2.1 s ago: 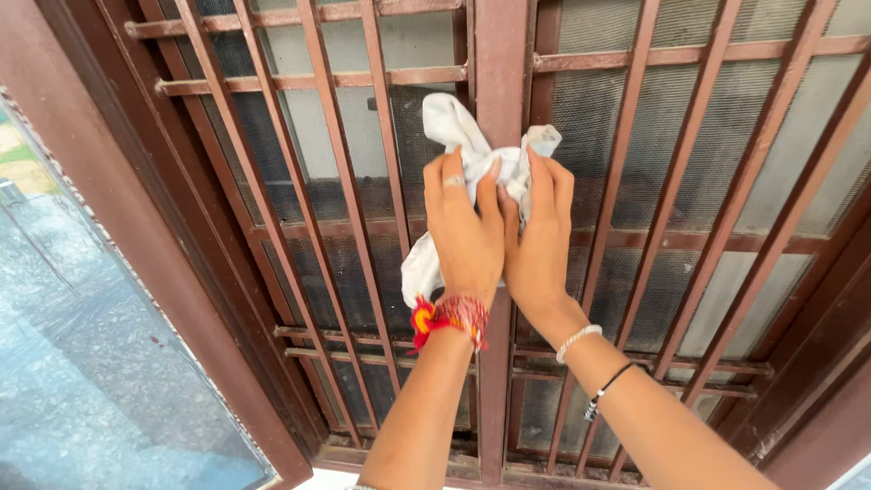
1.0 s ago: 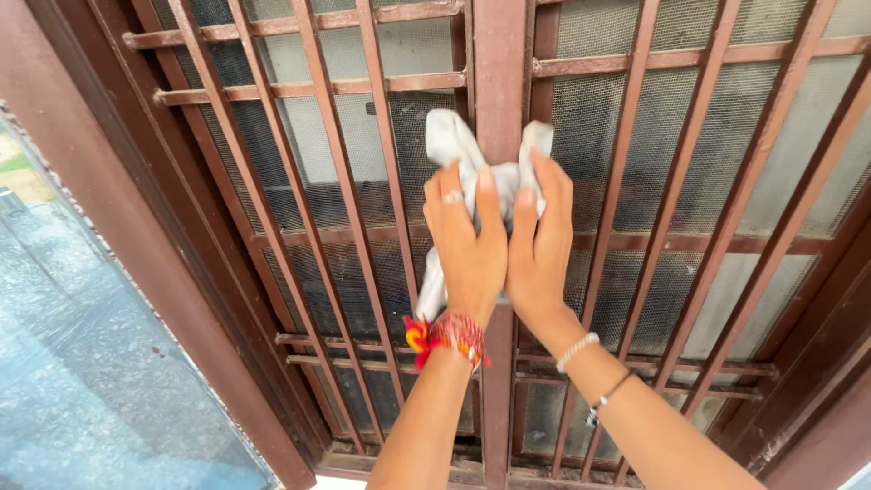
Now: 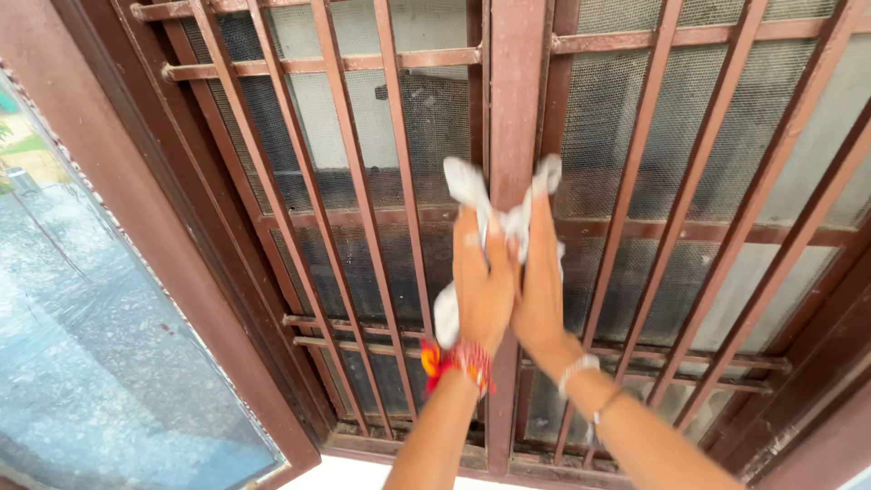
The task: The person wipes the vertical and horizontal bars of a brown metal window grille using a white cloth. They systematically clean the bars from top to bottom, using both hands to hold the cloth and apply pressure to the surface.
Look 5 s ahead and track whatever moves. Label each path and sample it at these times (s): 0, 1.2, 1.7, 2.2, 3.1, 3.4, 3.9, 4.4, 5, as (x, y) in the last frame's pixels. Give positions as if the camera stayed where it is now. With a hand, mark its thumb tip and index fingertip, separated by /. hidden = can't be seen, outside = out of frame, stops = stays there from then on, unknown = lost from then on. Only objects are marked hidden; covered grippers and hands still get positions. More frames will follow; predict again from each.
white cloth: (498, 225) (487, 197) (487, 164) (497, 270) (493, 141) (493, 215) (478, 142) (491, 167) (497, 268)
left hand: (498, 226)/(477, 199) (546, 202)/(458, 174) (553, 183)/(473, 139) (529, 286)/(471, 261) (547, 156)/(484, 116) (539, 231)/(486, 202) (529, 152)/(473, 123) (540, 193)/(480, 156) (523, 273)/(481, 253)
right hand: (510, 243)/(539, 191) (461, 239)/(528, 162) (489, 218)/(491, 179) (491, 299)/(470, 266) (500, 200)/(499, 159) (497, 243)/(501, 197) (481, 187)/(475, 127) (490, 214)/(487, 168) (480, 306)/(466, 273)

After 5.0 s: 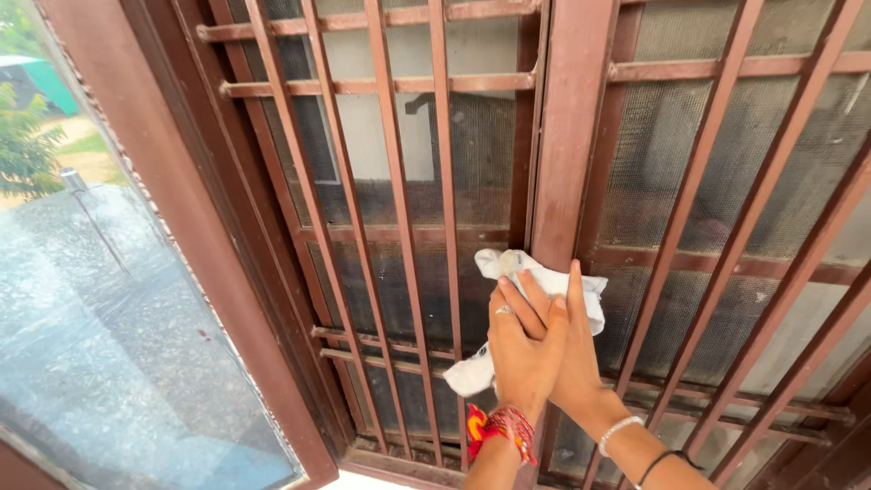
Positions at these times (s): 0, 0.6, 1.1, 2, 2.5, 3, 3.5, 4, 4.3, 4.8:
white cloth: (531, 293) (543, 160) (531, 323) (523, 278) (470, 254) (472, 311) (459, 351) (458, 352) (449, 344) (462, 357)
left hand: (560, 300)/(514, 276) (507, 180)/(510, 152) (495, 341)/(496, 333) (496, 296)/(501, 276) (430, 256)/(424, 249) (460, 274)/(442, 262) (460, 341)/(449, 326) (450, 352)/(444, 339) (453, 353)/(450, 326) (466, 341)/(474, 332)
right hand: (512, 330)/(499, 296) (528, 164)/(590, 95) (510, 345)/(502, 298) (509, 307)/(506, 255) (488, 280)/(469, 227) (473, 319)/(469, 268) (474, 379)/(474, 353) (471, 374)/(468, 343) (458, 365)/(460, 349) (482, 400)/(475, 370)

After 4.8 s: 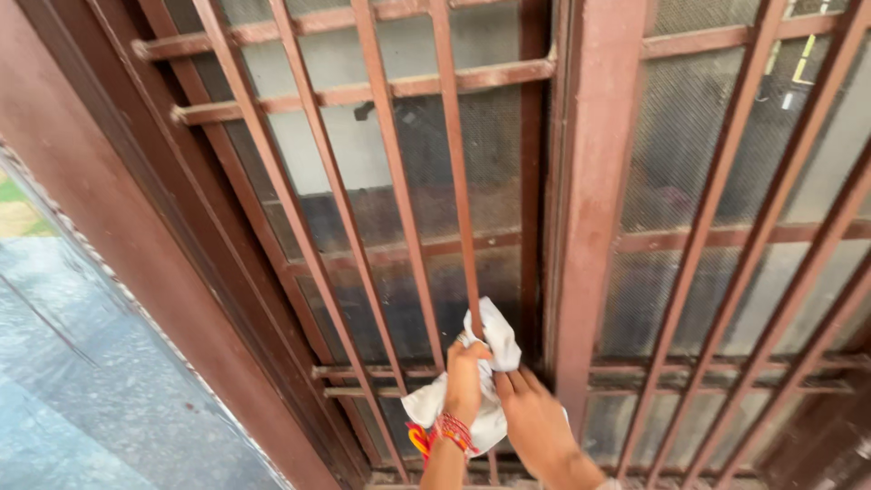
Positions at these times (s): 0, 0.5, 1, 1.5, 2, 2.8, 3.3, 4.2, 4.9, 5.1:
white cloth: (483, 365) (472, 330) (478, 340) (472, 339) (467, 347) (468, 360) (484, 296) (467, 330) (470, 207) (474, 239)
left hand: (484, 346)/(489, 335) (458, 332)/(453, 313) (507, 330)/(486, 321) (495, 332)/(480, 321) (491, 342)/(469, 323) (478, 368)/(461, 356) (456, 292)/(439, 276) (488, 321)/(469, 308) (502, 206)/(463, 192) (499, 244)/(468, 233)
right hand: (515, 406)/(501, 376) (501, 331)/(498, 297) (489, 354)/(495, 355) (475, 359)/(471, 343) (469, 360)/(468, 348) (492, 374)/(503, 341) (492, 308)/(516, 259) (467, 346)/(477, 317) (478, 240)/(489, 213) (489, 273)/(493, 251)

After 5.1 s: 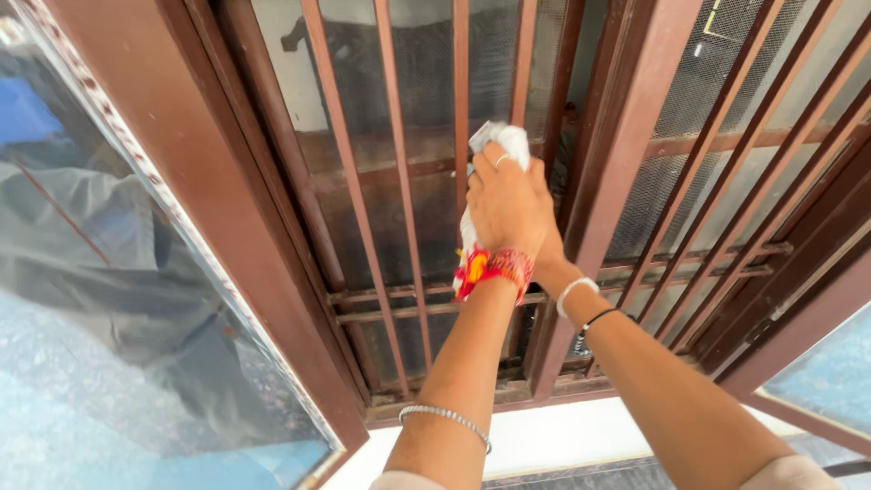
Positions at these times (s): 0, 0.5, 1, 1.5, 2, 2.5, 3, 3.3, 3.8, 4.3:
white cloth: (497, 163) (497, 250) (434, 77) (451, 243) (452, 276) (448, 271) (453, 284) (447, 282) (448, 283) (454, 176)
left hand: (532, 163)/(499, 155) (509, 240)/(482, 230) (499, 100)/(470, 49) (472, 247)/(437, 226) (468, 285)/(441, 266) (482, 273)/(454, 269) (462, 287)/(444, 286) (456, 292)/(441, 284) (461, 292)/(444, 280) (474, 166)/(442, 160)
right hand: (508, 198)/(508, 177) (497, 254)/(509, 235) (476, 122)/(484, 81) (458, 272)/(468, 253) (463, 300)/(464, 280) (454, 301)/(459, 269) (477, 313)/(479, 287) (469, 311)/(470, 290) (469, 300)/(472, 286) (467, 180)/(473, 174)

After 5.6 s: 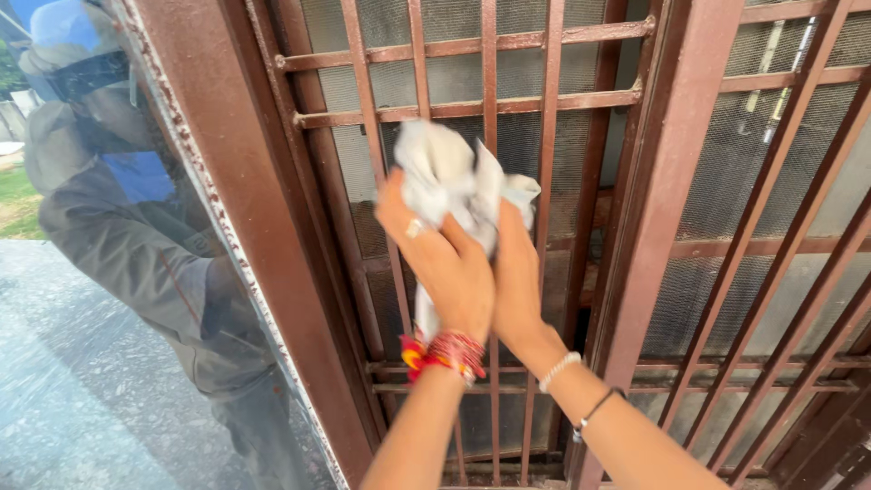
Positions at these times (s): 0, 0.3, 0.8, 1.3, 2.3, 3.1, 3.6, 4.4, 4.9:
white cloth: (457, 193) (406, 187) (429, 308) (435, 343) (442, 340) (406, 234) (382, 242) (400, 335) (407, 331)
left hand: (448, 225)/(403, 176) (423, 195)/(395, 166) (465, 298)/(433, 288) (456, 333)/(437, 329) (454, 335)/(442, 326) (405, 248)/(376, 232) (406, 227)/(369, 205) (420, 325)/(397, 313) (423, 325)/(411, 304)
right hand: (463, 243)/(485, 197) (409, 211)/(433, 192) (466, 307)/(441, 306) (452, 343)/(441, 341) (455, 368)/(460, 347) (415, 265)/(422, 230) (404, 275)/(406, 250) (401, 359)/(416, 333) (407, 346)/(425, 325)

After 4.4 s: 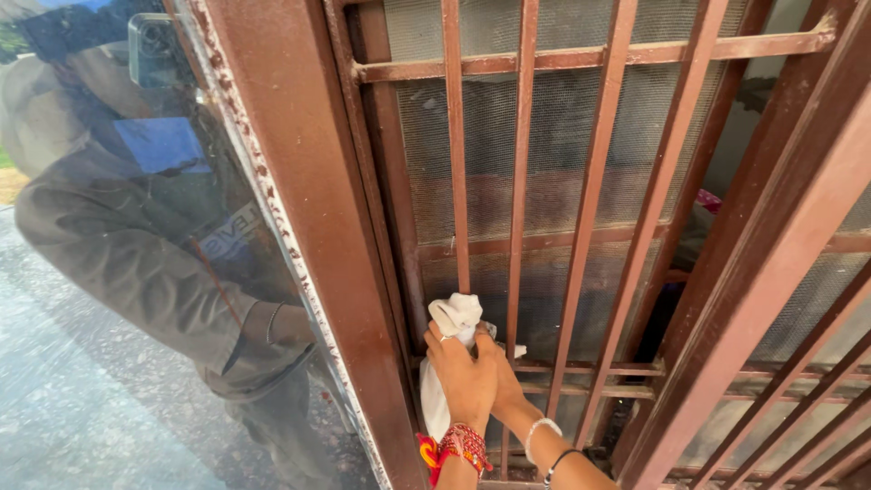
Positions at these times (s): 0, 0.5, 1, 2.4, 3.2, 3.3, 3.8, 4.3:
white cloth: (455, 338) (461, 333) (462, 341) (477, 359) (481, 279) (494, 243) (491, 254) (489, 353)
left hand: (482, 330)/(453, 314) (486, 330)/(468, 304) (484, 335)/(447, 303) (490, 340)/(471, 341) (475, 280)/(453, 258) (469, 239)/(427, 211) (486, 259)/(454, 232) (480, 350)/(466, 350)
right hand: (453, 363)/(467, 333) (459, 348)/(477, 324) (469, 355)/(472, 335) (474, 354)/(476, 340) (505, 314)/(524, 266) (518, 283)/(564, 220) (526, 304)/(537, 254) (520, 388)/(527, 355)

